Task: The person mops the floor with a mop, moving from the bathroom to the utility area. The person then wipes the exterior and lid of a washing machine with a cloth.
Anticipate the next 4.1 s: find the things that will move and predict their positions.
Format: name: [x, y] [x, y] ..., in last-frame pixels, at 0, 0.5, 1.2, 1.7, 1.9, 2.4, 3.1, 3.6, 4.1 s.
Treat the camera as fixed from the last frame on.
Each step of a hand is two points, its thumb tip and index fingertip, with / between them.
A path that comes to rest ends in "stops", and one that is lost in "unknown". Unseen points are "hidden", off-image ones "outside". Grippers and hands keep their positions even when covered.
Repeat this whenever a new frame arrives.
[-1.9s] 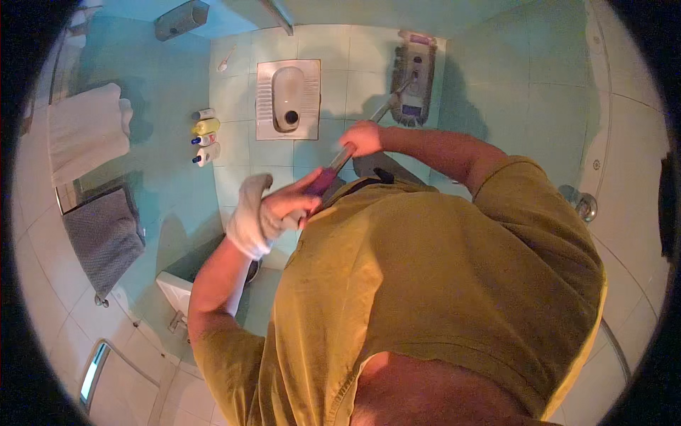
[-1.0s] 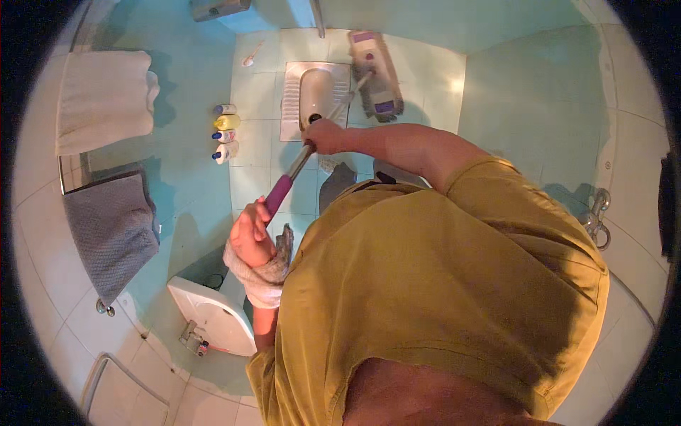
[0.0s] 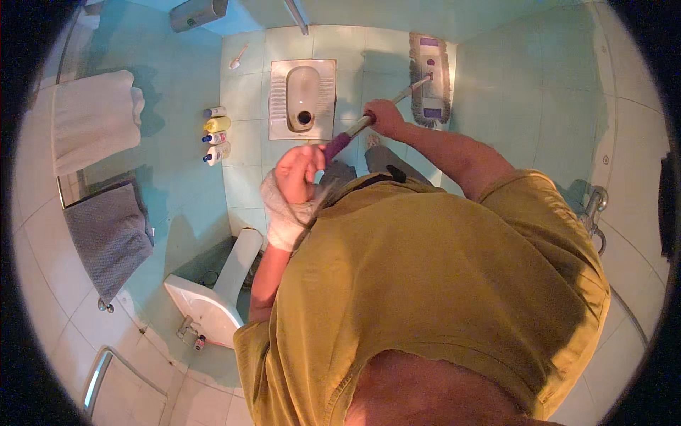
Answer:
flat mop with purple grip: [398, 98] [310, 115] [391, 104] [336, 124] [284, 142] [233, 116] [208, 65] [230, 64] [208, 76]
left hand: [318, 159]/[315, 153] [198, 240]/[219, 251] [305, 158]/[311, 172] [228, 203]/[246, 213] [190, 240]/[209, 250] [204, 216]/[217, 215] [169, 125]/[182, 141] [155, 138]/[170, 163] [157, 149]/[172, 166]
right hand: [366, 121]/[368, 116] [279, 161]/[279, 156] [357, 129]/[361, 122] [326, 144]/[322, 137] [288, 161]/[283, 157] [263, 142]/[256, 136] [227, 94]/[223, 95] [249, 100]/[248, 93] [231, 103]/[228, 102]

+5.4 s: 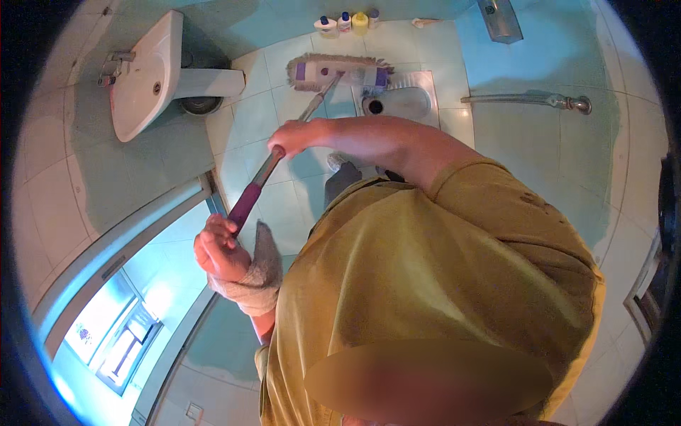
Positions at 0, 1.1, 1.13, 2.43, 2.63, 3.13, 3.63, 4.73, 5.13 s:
flat mop with purple grip: [313, 106] [305, 102] [305, 101] [287, 107] [271, 118] [290, 116] [207, 96] [190, 169] [186, 181]
left hand: [203, 233]/[223, 243] [260, 235]/[272, 246] [259, 233]/[270, 245] [260, 229]/[264, 242] [253, 233]/[247, 235] [242, 202]/[244, 213] [140, 176]/[146, 188] [139, 271]/[151, 279] [120, 277]/[135, 288]
right hand: [289, 156]/[281, 152] [295, 146]/[291, 142] [293, 146]/[289, 143] [291, 138]/[291, 135] [284, 142]/[282, 138] [308, 133]/[306, 126] [226, 124]/[225, 118] [209, 199]/[207, 199] [198, 213]/[195, 213]

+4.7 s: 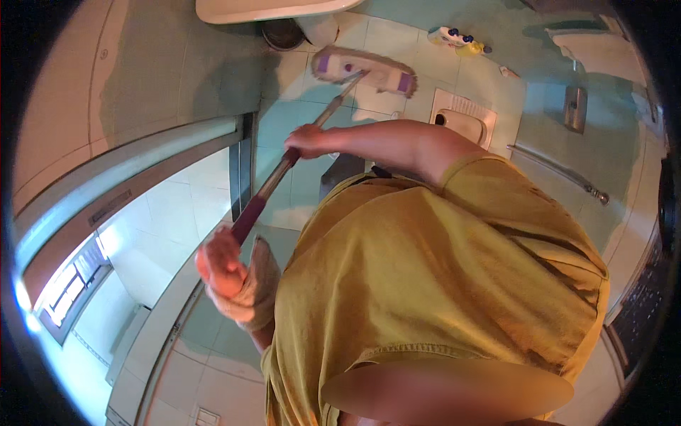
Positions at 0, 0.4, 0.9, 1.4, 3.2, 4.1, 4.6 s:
flat mop with purple grip: [328, 112] [324, 126] [465, 106] [427, 124] [398, 199] [476, 232] [453, 224]
left hand: [209, 248]/[229, 263] [179, 263]/[209, 283] [391, 128]/[395, 149] [364, 218]/[346, 197] [301, 289]/[299, 290] [451, 250]/[451, 250] [397, 266]/[412, 257]
right hand: [298, 155]/[293, 153] [284, 169]/[277, 167] [415, 119]/[418, 114] [371, 138]/[374, 131] [329, 194]/[333, 186] [431, 210]/[438, 207] [399, 206]/[404, 201]

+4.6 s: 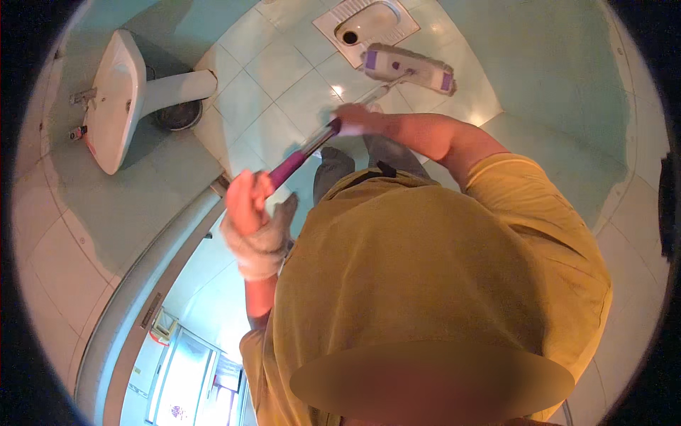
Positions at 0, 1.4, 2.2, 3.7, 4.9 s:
flat mop with purple grip: [370, 99] [472, 77] [343, 131] [361, 155] [434, 143]
left hand: [286, 195]/[256, 177] [428, 75]/[419, 92] [206, 208]/[209, 211] [236, 219]/[236, 221] [372, 184]/[360, 196]
right hand: [334, 133]/[339, 125] [429, 86]/[431, 81] [288, 164]/[285, 156] [308, 163]/[308, 157] [395, 145]/[398, 141]

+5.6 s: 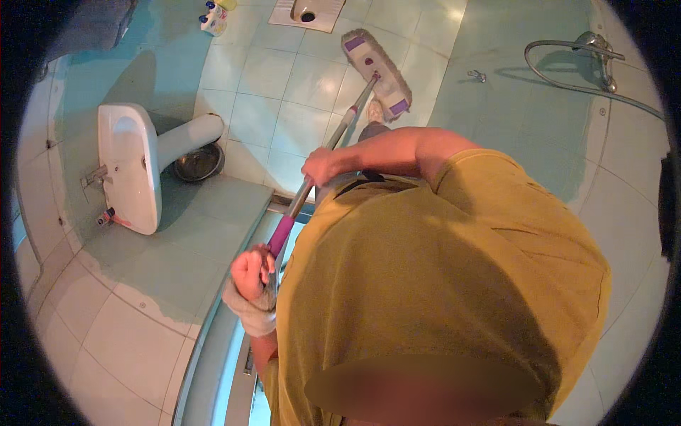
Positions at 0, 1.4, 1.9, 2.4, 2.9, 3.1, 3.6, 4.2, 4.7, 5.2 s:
flat mop with purple grip: [344, 126] [325, 171] [310, 189] [349, 108] [302, 185] [280, 231] [269, 251] [295, 173] [273, 249] [283, 284]
left hand: [255, 248]/[262, 272] [290, 301]/[270, 296] [276, 321]/[266, 327] [318, 215]/[297, 207] [298, 304]/[279, 313] [280, 353]/[278, 360] [254, 380]/[272, 377] [279, 292]/[295, 291] [279, 357]/[294, 356] [269, 391]/[283, 390]
right hand: [318, 180]/[316, 175] [315, 210]/[316, 202] [311, 231]/[304, 228] [341, 131]/[338, 125] [307, 208]/[307, 202] [291, 258]/[292, 253] [283, 279]/[280, 274] [305, 186]/[303, 180] [287, 253]/[286, 246] [289, 297]/[284, 290]

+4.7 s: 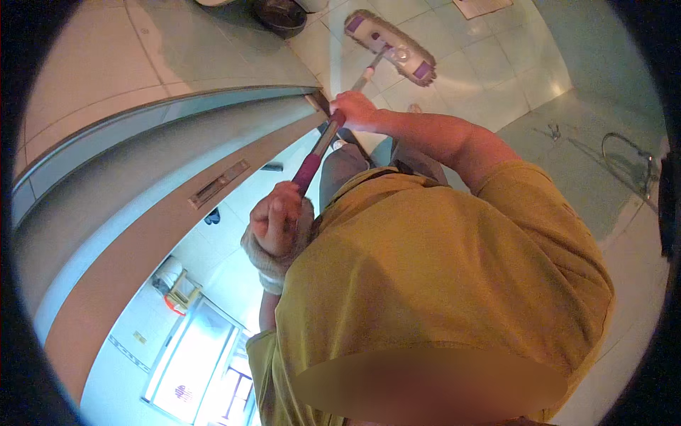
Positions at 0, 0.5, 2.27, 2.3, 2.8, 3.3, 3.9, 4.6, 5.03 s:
flat mop with purple grip: [361, 83] [330, 130] [303, 176] [308, 180] [410, 188] [369, 191] [277, 215] [323, 231] [305, 215]
left hand: [274, 202]/[293, 218] [209, 255]/[227, 268] [246, 280]/[242, 280] [243, 284]/[240, 283] [341, 246]/[335, 250] [285, 251]/[284, 255] [201, 284]/[202, 287] [227, 285]/[228, 288] [196, 274]/[201, 282]
right hand: [334, 120]/[338, 114] [293, 169]/[294, 159] [283, 172]/[284, 162] [285, 176]/[285, 165] [375, 182]/[380, 173] [336, 185]/[339, 176] [257, 210]/[257, 202] [292, 209]/[293, 206] [261, 213]/[263, 207]

